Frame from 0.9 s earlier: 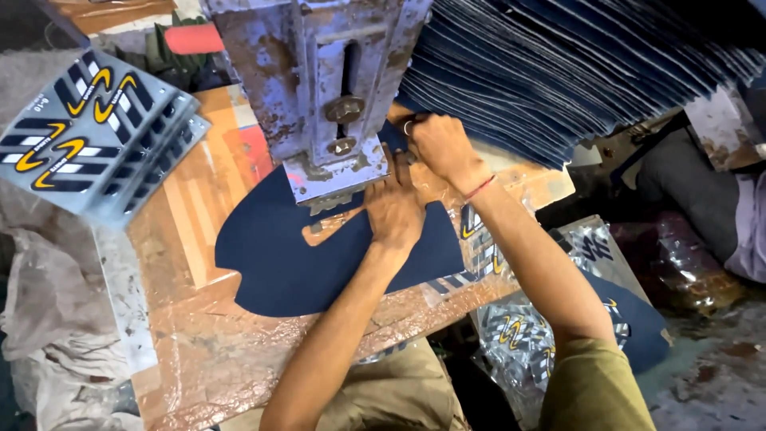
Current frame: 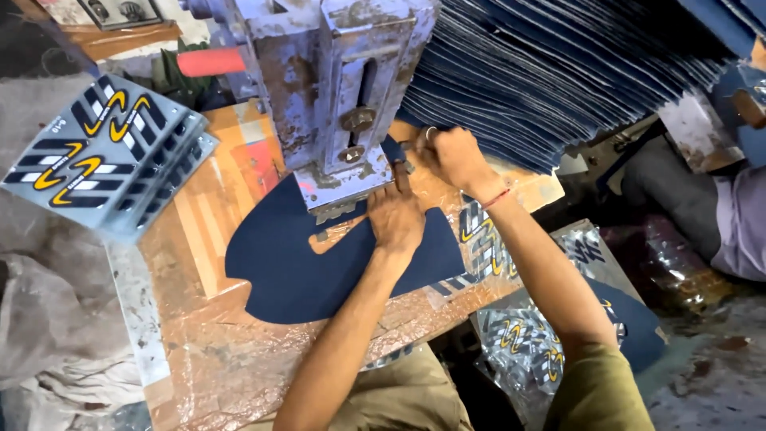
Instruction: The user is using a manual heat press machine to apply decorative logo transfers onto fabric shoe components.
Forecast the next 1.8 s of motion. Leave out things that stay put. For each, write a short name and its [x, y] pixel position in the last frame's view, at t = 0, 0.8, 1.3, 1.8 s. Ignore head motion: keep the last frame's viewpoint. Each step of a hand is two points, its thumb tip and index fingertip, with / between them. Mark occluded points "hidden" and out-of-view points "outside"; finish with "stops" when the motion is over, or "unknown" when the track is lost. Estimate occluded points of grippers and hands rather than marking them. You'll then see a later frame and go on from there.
left hand: [418, 204]/[396, 163] [421, 201]/[401, 162] [431, 190]/[401, 150] [428, 190]/[403, 147]

